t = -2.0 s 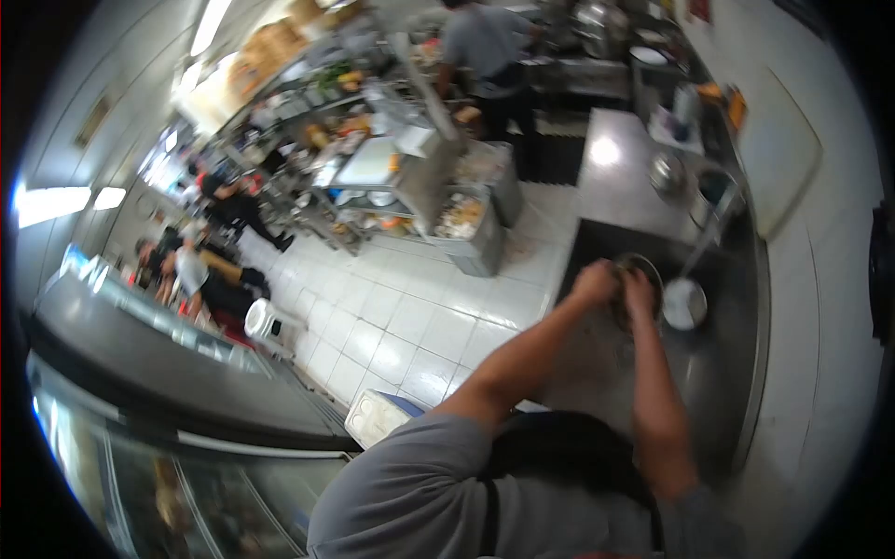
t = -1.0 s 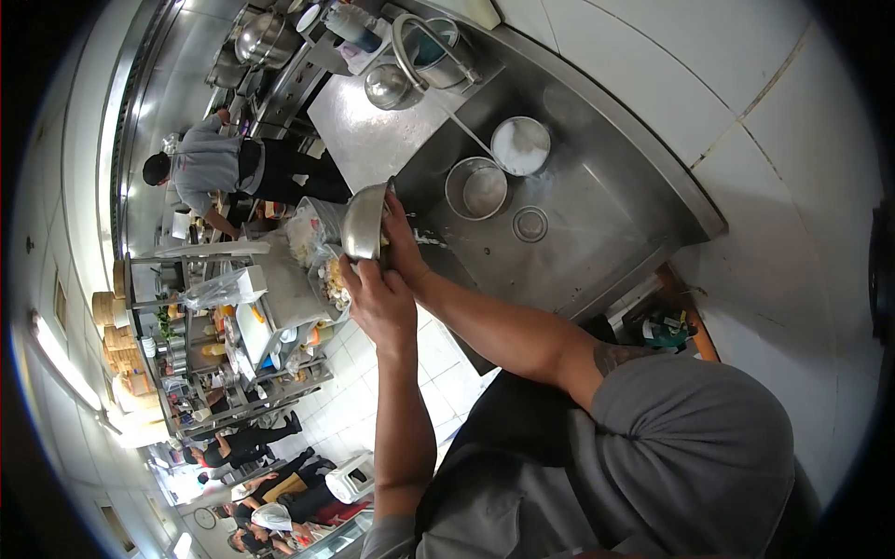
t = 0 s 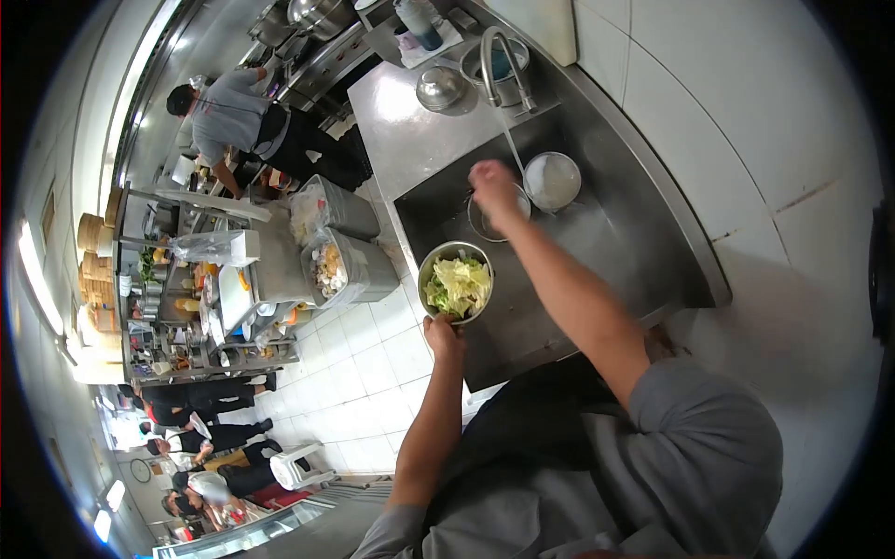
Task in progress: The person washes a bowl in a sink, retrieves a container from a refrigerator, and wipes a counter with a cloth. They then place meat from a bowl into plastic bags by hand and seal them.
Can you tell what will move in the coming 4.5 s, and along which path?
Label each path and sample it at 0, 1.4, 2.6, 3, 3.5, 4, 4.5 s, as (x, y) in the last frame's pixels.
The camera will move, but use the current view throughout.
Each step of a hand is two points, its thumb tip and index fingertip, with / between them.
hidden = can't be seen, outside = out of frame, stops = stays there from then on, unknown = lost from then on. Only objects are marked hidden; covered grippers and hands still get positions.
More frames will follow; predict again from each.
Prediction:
steel bowl of lettuce: (456, 282) (364, 383) (375, 384) (378, 382) (389, 396) (409, 404) (437, 425)
glass refrigerator door: outside outside outside outside (686, 380) (724, 367) (724, 367)
left hand: (447, 315)/(437, 313) (374, 408)/(368, 408) outside outside (578, 277)/(608, 282) (543, 366)/(561, 367) (554, 522)/(561, 531)
right hand: (471, 177)/(474, 170) (578, 212)/(577, 208) (368, 367)/(369, 369) (366, 365)/(369, 369) (373, 383)/(377, 386) (391, 394)/(395, 397) (421, 411)/(425, 415)

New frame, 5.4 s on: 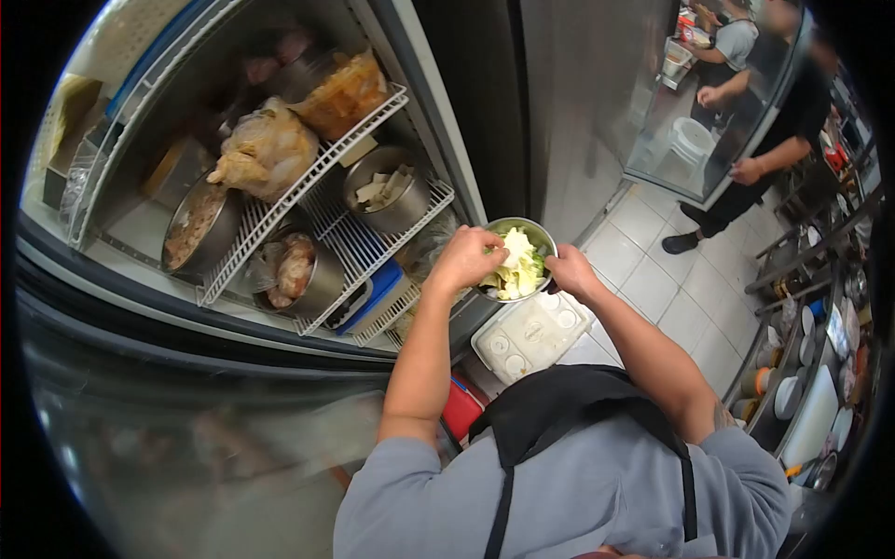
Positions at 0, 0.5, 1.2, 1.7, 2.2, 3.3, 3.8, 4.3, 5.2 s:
steel bowl of lettuce: (516, 260) (559, 278) (610, 289) (592, 280) (663, 316) (743, 349) hidden hidden hidden
white tofu piece: hidden hidden hidden (519, 228) (780, 347) (780, 347) (780, 347) (780, 347) hidden
left hand: (497, 244)/(492, 235) (380, 174)/(380, 169) (361, 179)/(358, 175) (525, 241)/(529, 227) (634, 292)/(628, 279) (567, 352)/(563, 351) unknown
right hand: (548, 259)/(541, 263) (596, 285)/(587, 285) (640, 306)/(632, 302) (626, 294)/(619, 296) (686, 334)/(680, 336) (751, 370)/(745, 370) unknown

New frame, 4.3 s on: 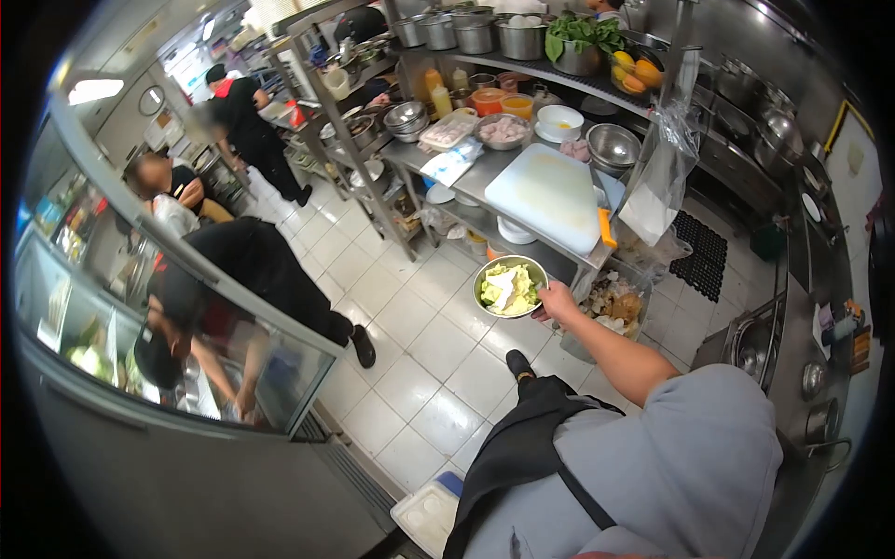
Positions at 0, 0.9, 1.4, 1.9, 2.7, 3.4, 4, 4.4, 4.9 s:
blue-printed pack of plastic bags: (453, 162) (453, 162) (453, 162) (453, 162) (453, 162) (453, 162) (470, 171) (476, 145) (476, 145)

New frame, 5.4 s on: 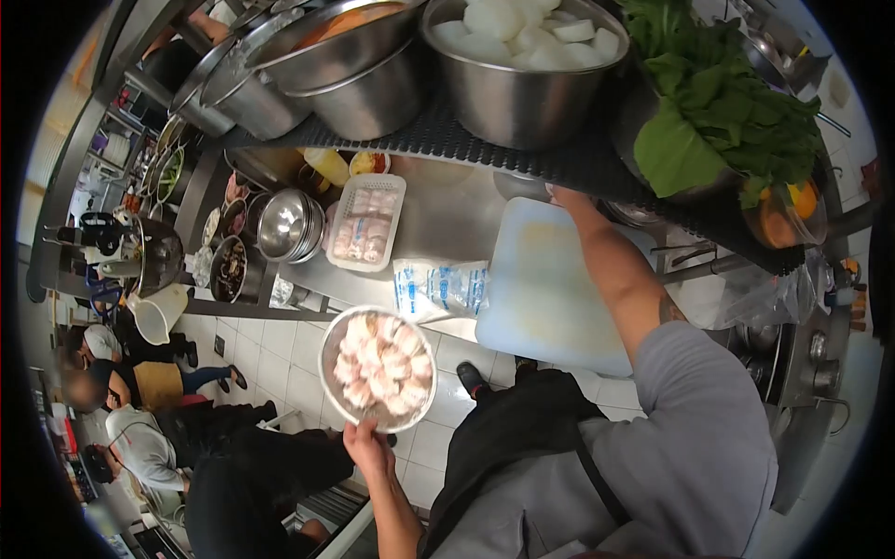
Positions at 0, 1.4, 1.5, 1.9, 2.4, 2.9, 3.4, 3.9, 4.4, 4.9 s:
blue-printed pack of plastic bags: (441, 289) (441, 289) (441, 289) (441, 289) (441, 289) (432, 301) (368, 387) (346, 459) (332, 448) (339, 442)
round steel bowl of raw meat pieces: (378, 369) (357, 419) (362, 389) (450, 247) (555, 220) (549, 227) stops
pink cloth: (554, 193) (438, 235) (450, 210) (582, 249) (571, 273) (452, 192) (418, 309) (460, 204) (440, 309) (450, 189)
left hand: (370, 419)/(363, 403) (367, 465)/(357, 453) (367, 439)/(358, 425) (431, 297)/(430, 284) (522, 251)/(517, 254) (430, 331)/(429, 306) (375, 398)/(369, 385) (343, 468)/(339, 458) (329, 460)/(322, 450) (335, 452)/(327, 442)
right hand: (547, 176)/(555, 155) (449, 239)/(433, 236) (461, 217)/(444, 206) (593, 260)/(586, 230) (586, 284)/(577, 257) (438, 204)/(437, 188) (416, 311)/(408, 309) (452, 233)/(448, 208) (431, 319)/(425, 318) (537, 280)/(536, 274)

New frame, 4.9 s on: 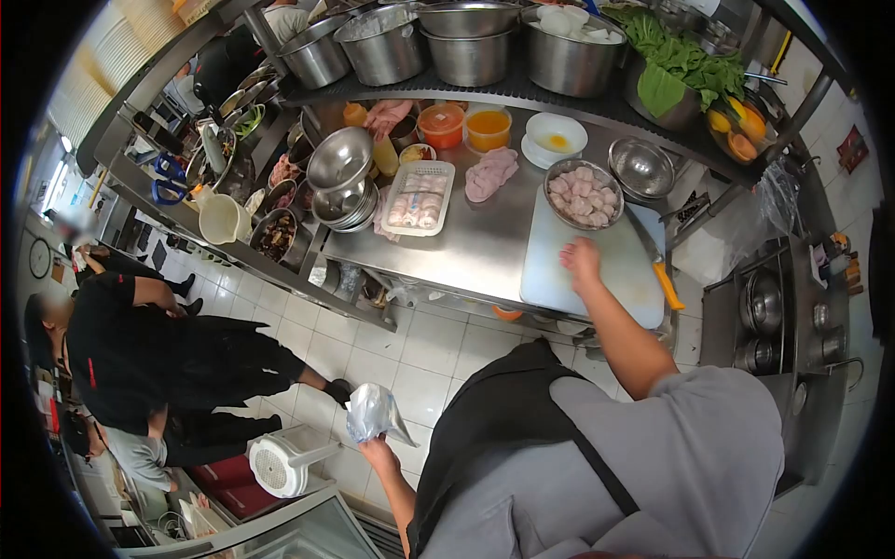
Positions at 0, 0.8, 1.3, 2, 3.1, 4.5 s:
blue-printed pack of plastic bags: (375, 415) (439, 335) (500, 298) (512, 261) (501, 259) (510, 270)
clear plastic bag: hidden hidden hidden hidden (546, 276) (668, 276)
left hand: (368, 428)/(359, 418) (420, 339)/(423, 326) (467, 294)/(469, 289) (525, 275)/(514, 264) (532, 274)/(531, 260) (425, 237)/(427, 240)
right hand: (573, 234)/(570, 233) (493, 303)/(487, 287) (535, 284)/(532, 279) (554, 276)/(548, 269) (542, 268)/(544, 266) (701, 257)/(698, 264)

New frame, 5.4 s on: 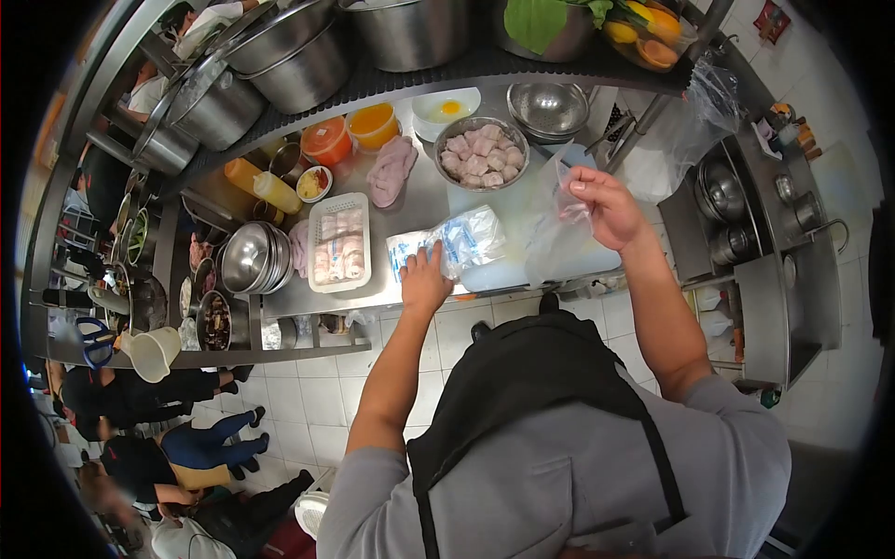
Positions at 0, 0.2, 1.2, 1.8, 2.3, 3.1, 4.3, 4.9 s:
blue-printed pack of plastic bags: (447, 243) (447, 242) (412, 234) stops
clear plastic bag: (557, 212) (561, 225) (547, 163) (571, 220) (624, 214) (639, 216) (636, 217) (626, 218)
left hand: (444, 279)/(436, 246) (431, 255)/(432, 245) (506, 150)/(504, 146) (596, 227)/(587, 228) (609, 185)/(606, 193) (631, 216)/(627, 203) (618, 222)/(628, 218) (613, 218)/(618, 214)
right hand: (577, 185)/(565, 185) (594, 199)/(585, 199) (600, 224)/(581, 220) (601, 219)/(607, 224) (632, 233)/(629, 225) (657, 223)/(656, 217) (649, 224)/(643, 216) (646, 232)/(638, 226)

